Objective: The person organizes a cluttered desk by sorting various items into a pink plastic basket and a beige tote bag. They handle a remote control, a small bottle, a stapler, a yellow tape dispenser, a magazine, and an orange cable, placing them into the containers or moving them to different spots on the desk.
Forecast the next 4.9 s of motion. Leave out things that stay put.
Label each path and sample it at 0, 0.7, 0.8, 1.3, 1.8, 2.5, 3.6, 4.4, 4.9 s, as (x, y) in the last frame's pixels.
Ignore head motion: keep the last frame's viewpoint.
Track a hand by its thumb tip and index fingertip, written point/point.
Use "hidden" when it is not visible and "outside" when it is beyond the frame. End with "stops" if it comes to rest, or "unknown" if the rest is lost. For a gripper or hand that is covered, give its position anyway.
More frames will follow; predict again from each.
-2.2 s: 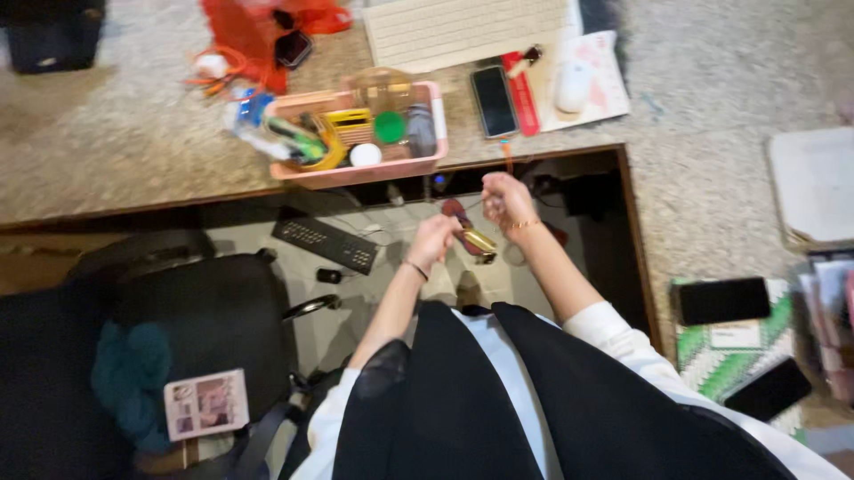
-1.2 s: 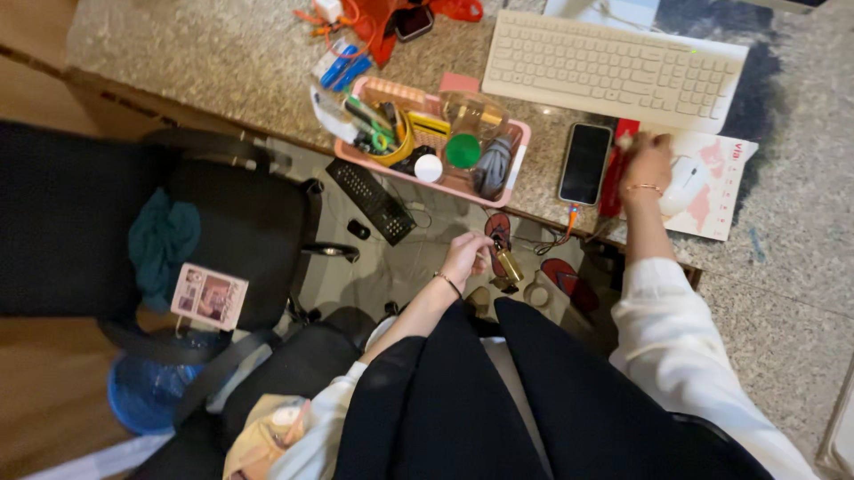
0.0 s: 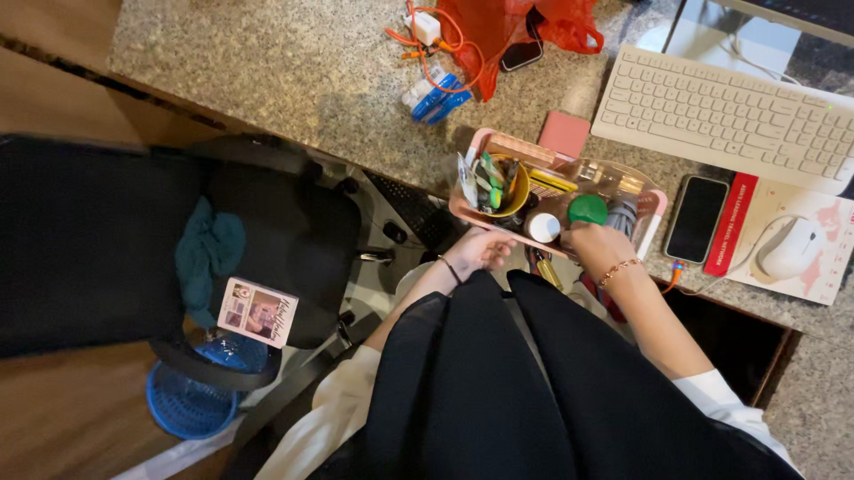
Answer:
blue and clear plastic packet: (436, 96) (442, 92) (445, 97) (382, 184) (642, 387) (648, 322) hidden hidden hidden
left hand: (507, 237)/(513, 245) (438, 109)/(418, 81) (439, 114)/(416, 87) (386, 191)/(368, 182) (605, 368)/(627, 367) (528, 363)/(531, 353) (511, 337)/(517, 334) (498, 225)/(495, 224) (503, 219)/(499, 211)
right hand: (574, 248)/(570, 248) (530, 223)/(531, 213) (530, 234)/(529, 224) (555, 294)/(554, 285) (635, 384)/(616, 369) (641, 329)/(645, 324) (660, 254)/(657, 250) (702, 150)/(703, 142) (572, 142)/(541, 131)

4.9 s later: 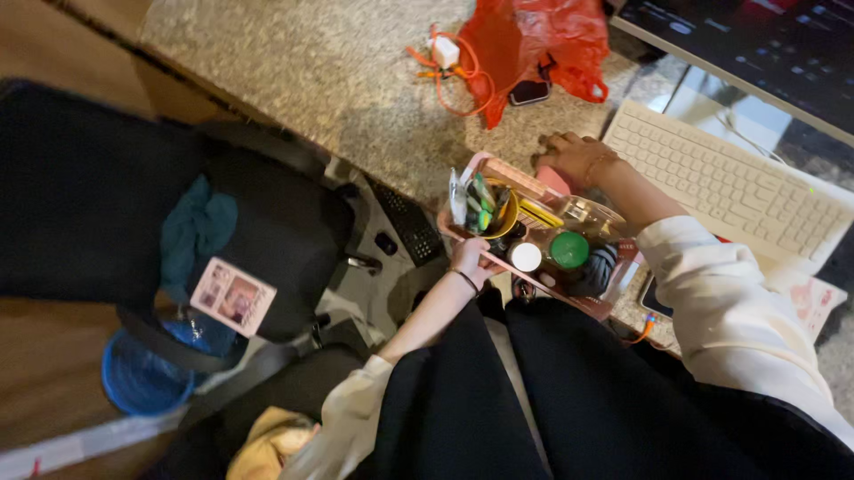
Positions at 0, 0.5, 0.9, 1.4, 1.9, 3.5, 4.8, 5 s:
flat pink case: (552, 180) (560, 117) (339, 380) outside outside hidden hidden hidden
beige tote bag: (271, 445) (271, 445) (271, 445) (271, 445) (290, 471) (294, 475) outside outside
pink plastic basket of stationery: (539, 237) (542, 222) (549, 198) stops
left hand: (487, 242)/(485, 233) (480, 238)/(478, 235) (329, 396)/(341, 362) outside (265, 477)/(260, 479) outside (253, 408)/(252, 404) (262, 341)/(255, 337)
right hand: (565, 179)/(537, 164) (559, 159)/(548, 118) (342, 394)/(333, 387) outside outside (284, 466)/(269, 454) (243, 333)/(240, 327) (261, 299)/(260, 289)

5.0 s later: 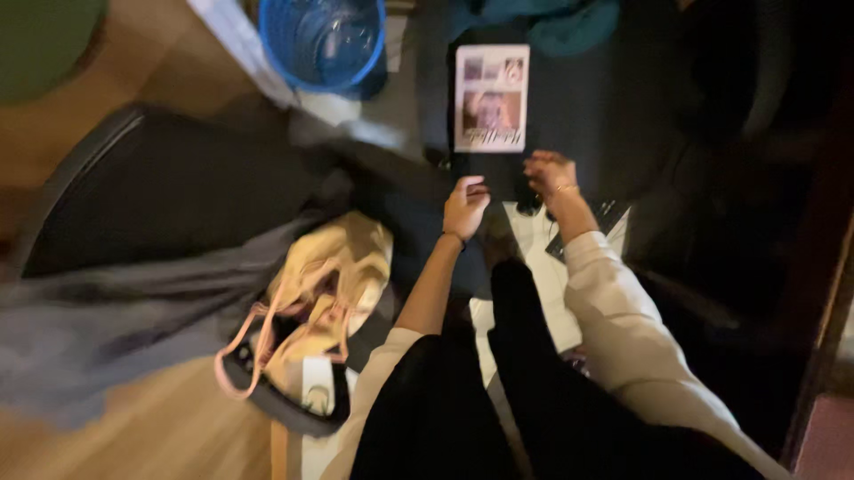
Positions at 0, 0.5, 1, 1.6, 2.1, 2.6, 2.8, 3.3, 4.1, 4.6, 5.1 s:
pink 'Mutual Healing' book: (491, 99) (492, 99) (538, 110) (711, 344) outside outside outside outside outside stops
pink plastic basket of stationery: (838, 465) (838, 465) (838, 465) (838, 465) (838, 465) (807, 444) (782, 418) (838, 326) outside outside outside
left hand: (482, 197)/(477, 181) (479, 146)/(462, 142) (489, 150)/(461, 135) (553, 283)/(568, 257) outside (837, 473)/(825, 465) (793, 426)/(789, 424) (835, 330)/(835, 324) outside/(851, 326) outside outside
right hand: (529, 165)/(533, 153) (508, 136)/(513, 136) (587, 161)/(576, 148) (798, 458)/(737, 388) outside outside outside outside outside outside outside

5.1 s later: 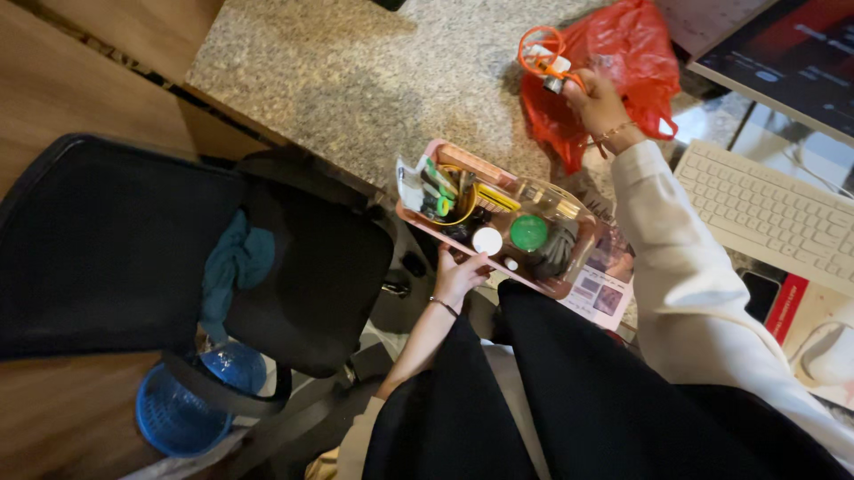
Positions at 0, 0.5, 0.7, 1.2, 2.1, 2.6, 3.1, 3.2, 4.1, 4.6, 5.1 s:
orange cable with white charger: (550, 61) (579, 157) (538, 257) (501, 312) (545, 348) (558, 356) (577, 345) (576, 352) (627, 356) (685, 439) outside
left hand: (483, 257)/(458, 239) (514, 256)/(498, 213) (521, 263)/(535, 227) (472, 312)/(466, 277) (531, 329)/(535, 319) (548, 346)/(531, 309) (590, 379)/(545, 312) (603, 392)/(558, 318) (651, 362)/(624, 313) (698, 413)/(698, 393) outside
right hand: (567, 87)/(566, 93) (610, 213)/(606, 196) (561, 305)/(564, 281) (550, 374)/(551, 338) (586, 337)/(545, 325) (553, 347)/(541, 326) (565, 341)/(569, 313) (564, 351)/(574, 320) (640, 370)/(651, 326) (692, 454)/(729, 433) outside

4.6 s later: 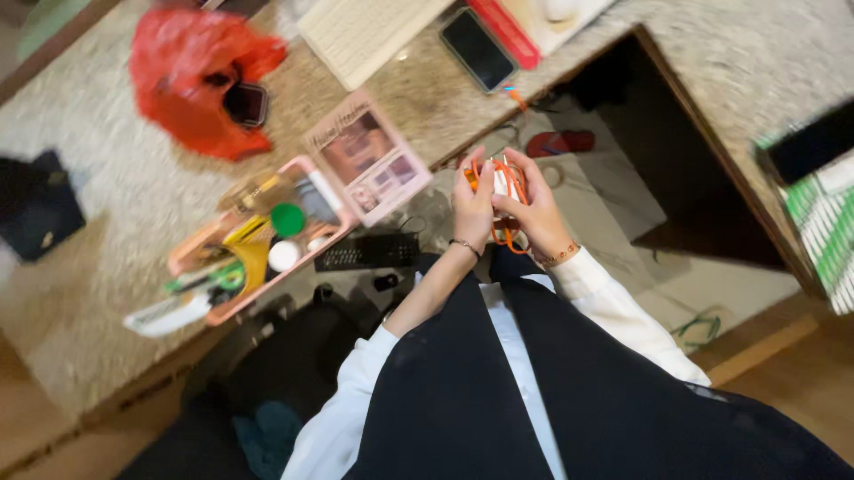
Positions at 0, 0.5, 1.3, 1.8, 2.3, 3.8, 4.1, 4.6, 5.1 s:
orange cable with white charger: (500, 191) (728, 193) (819, 146) outside outside hidden hidden hidden hidden
left hand: (486, 166)/(481, 151) (700, 151)/(705, 145) (822, 121)/(819, 125) outside outside (746, 53)/(737, 62) (543, 187)/(555, 200) (467, 300)/(489, 303) (504, 295)/(519, 308)
right hand: (495, 200)/(506, 153) (742, 192)/(762, 152) (825, 131)/outside outside outside (791, 0)/outside (569, 148)/(565, 147) (488, 287)/(492, 292) (542, 283)/(545, 291)

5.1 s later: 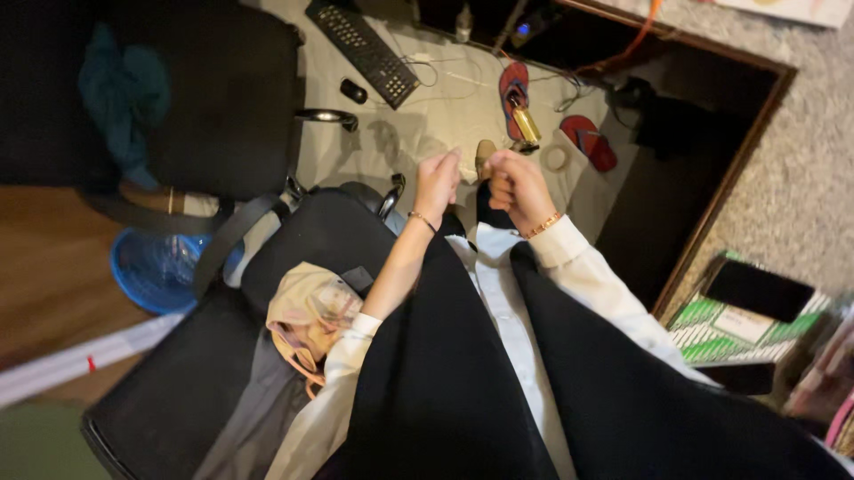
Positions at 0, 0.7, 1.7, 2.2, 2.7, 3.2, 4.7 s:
yellow spray bottle with black trigger: (526, 125) (526, 125) (526, 125) (515, 131) (517, 124) (729, 175) outside
pale yellow spray bottle with black trigger: hidden (529, 136) (475, 121) (440, 122) (474, 115) (648, 120) outside
left hand: (456, 151)/(456, 174) (486, 132)/(483, 144) (489, 127)/(485, 112) (456, 128)/(448, 119) (490, 123)/(483, 117) (669, 145)/(678, 94) outside
right hand: (500, 162)/(496, 171) (539, 162)/(546, 147) (511, 117)/(514, 105) (513, 143)/(527, 129) (504, 141)/(521, 120) (685, 203)/(738, 161) outside

